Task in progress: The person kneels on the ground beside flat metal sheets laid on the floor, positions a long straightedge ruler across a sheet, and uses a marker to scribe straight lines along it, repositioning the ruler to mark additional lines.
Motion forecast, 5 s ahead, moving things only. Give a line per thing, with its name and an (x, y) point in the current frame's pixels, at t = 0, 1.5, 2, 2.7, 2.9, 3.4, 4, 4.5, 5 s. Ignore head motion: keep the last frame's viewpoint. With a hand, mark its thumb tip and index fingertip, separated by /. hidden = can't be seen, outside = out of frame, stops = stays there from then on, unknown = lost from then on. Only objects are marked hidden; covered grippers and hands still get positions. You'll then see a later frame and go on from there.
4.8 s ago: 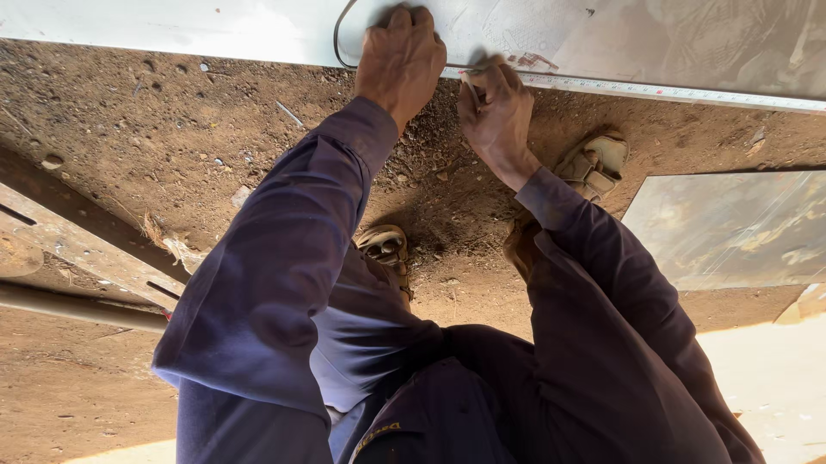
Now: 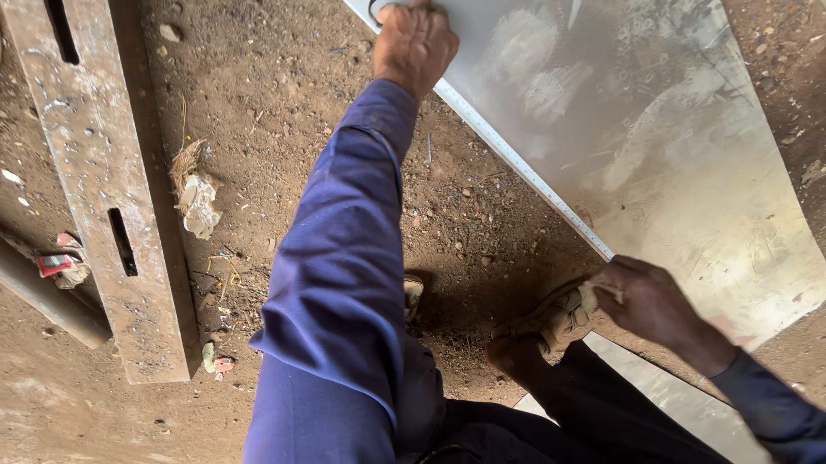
tape measure: (394, 10) (451, 32) (478, 74) stops
white chalk marker: (601, 286) (549, 205) (713, 173) (720, 193) (720, 203) hidden hidden hidden hidden
left hand: (421, 41)/(434, 15) (449, 68)/(438, 12) (460, 82)/(445, 28) (462, 218)/(439, 187) (465, 202)/(447, 173) (559, 55)/outside (557, 55)/outside (649, 88)/(663, 45) outside
right hand: (591, 293)/(592, 287) (560, 224)/(553, 206) (687, 189)/(702, 181) (705, 198)/(720, 193) (704, 211)/(720, 205) (610, 282)/(610, 279) (632, 265)/(626, 266) (669, 240)/(667, 233) (683, 261)/(684, 259)

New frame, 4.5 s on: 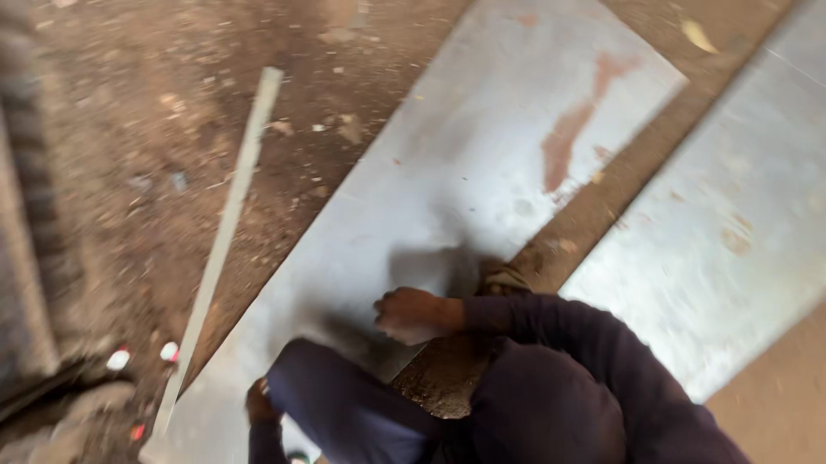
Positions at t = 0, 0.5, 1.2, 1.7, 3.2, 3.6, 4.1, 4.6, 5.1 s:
long steel ruler: (225, 235) (231, 234) (229, 191) (359, 272) (521, 276) (541, 271) (534, 261) (517, 249) (521, 247)
white chalk marker: hidden hidden hidden (531, 247) (621, 312) (629, 300) (593, 264) (585, 253) (589, 244)
left hand: (290, 368)/(273, 350) (233, 245)/(214, 231) (197, 242)/(191, 235) (471, 260)/(479, 252) (478, 229)/(475, 225) (494, 199)/(494, 201) (482, 172)/(466, 146) (460, 157)/(441, 131) (453, 147)/(421, 112)
right hand: (391, 339)/(391, 328) (431, 282)/(429, 279) (405, 279)/(402, 272) (520, 279)/(523, 259) (612, 303)/(612, 301) (618, 299)/(619, 300) (572, 274)/(586, 260) (575, 261)/(577, 250) (567, 252)/(580, 242)

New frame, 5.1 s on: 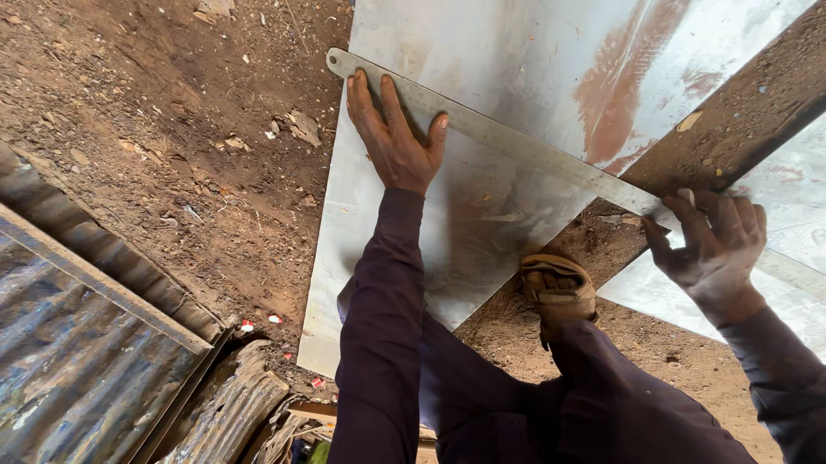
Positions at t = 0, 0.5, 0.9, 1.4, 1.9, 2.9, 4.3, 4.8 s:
long steel ruler: (587, 178) (587, 177) (599, 193) (597, 195) (597, 194) (585, 182) (544, 157) (537, 155)
white chalk marker: (685, 197) (684, 190) (663, 199) (661, 201) (661, 199) (673, 195) (372, 42) hidden
left hand: (444, 113)/(383, 75) (439, 112)/(377, 73) (419, 121)/(368, 79) (417, 119)/(368, 81) (416, 120)/(368, 80) (431, 113)/(377, 78) (505, 126)/(396, 70) (508, 128)/(403, 73)
right hand: (647, 213)/(670, 196) (643, 214)/(664, 196) (623, 216)/(652, 205) (620, 221)/(649, 207) (620, 219)/(649, 206) (629, 214)/(653, 198) (392, 50)/(381, 40) (380, 46)/(377, 36)

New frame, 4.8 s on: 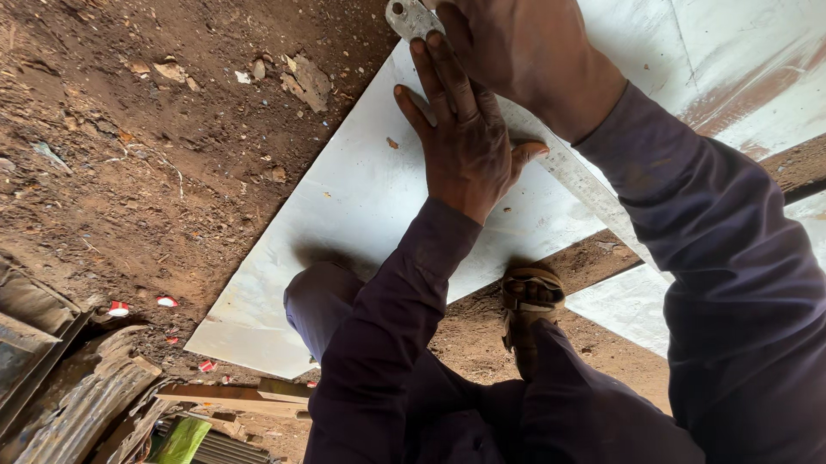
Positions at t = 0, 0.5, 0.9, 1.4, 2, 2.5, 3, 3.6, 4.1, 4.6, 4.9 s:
long steel ruler: (587, 188) (578, 182) (571, 178) (603, 212) (616, 228) (595, 248) (529, 364) (440, 425) (396, 328) (420, 265) (431, 271)
white chalk marker: hidden hidden hidden (660, 218) (656, 231) (662, 272) (564, 378) outside (446, 357) (456, 277) (488, 292)
left hand: (548, 147)/(458, 54) (536, 144)/(476, 61) (545, 148)/(439, 55) (528, 140)/(431, 40) (399, 226)/(348, 192) (389, 244)/(356, 200) (319, 281)/(272, 249) (291, 255)/(265, 240) (319, 275)/(266, 249) (316, 282)/(262, 254) (314, 274)/(261, 247)

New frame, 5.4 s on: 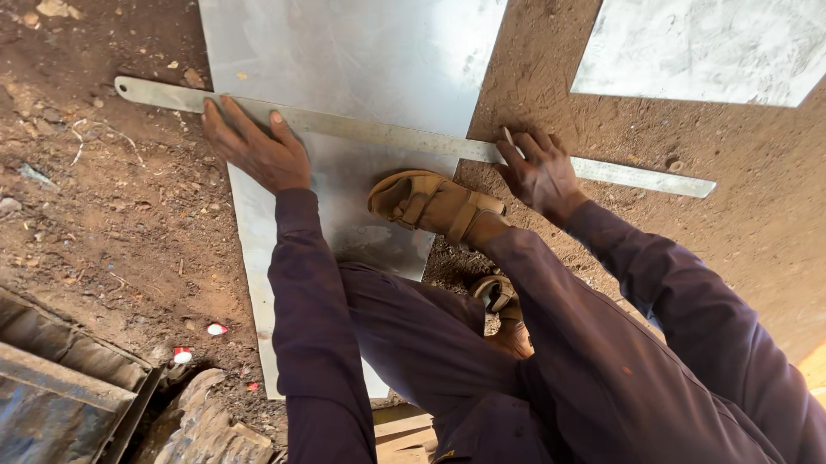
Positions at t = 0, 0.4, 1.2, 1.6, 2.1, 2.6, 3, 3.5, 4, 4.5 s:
left hand: (266, 94)/(208, 72) (266, 94)/(200, 72) (267, 99)/(209, 85) (266, 96)/(206, 82) (263, 105)/(206, 90) (264, 102)/(205, 87) (264, 103)/(206, 88) (265, 100)/(207, 85) (270, 104)/(221, 95) (346, 131)/(225, 102)

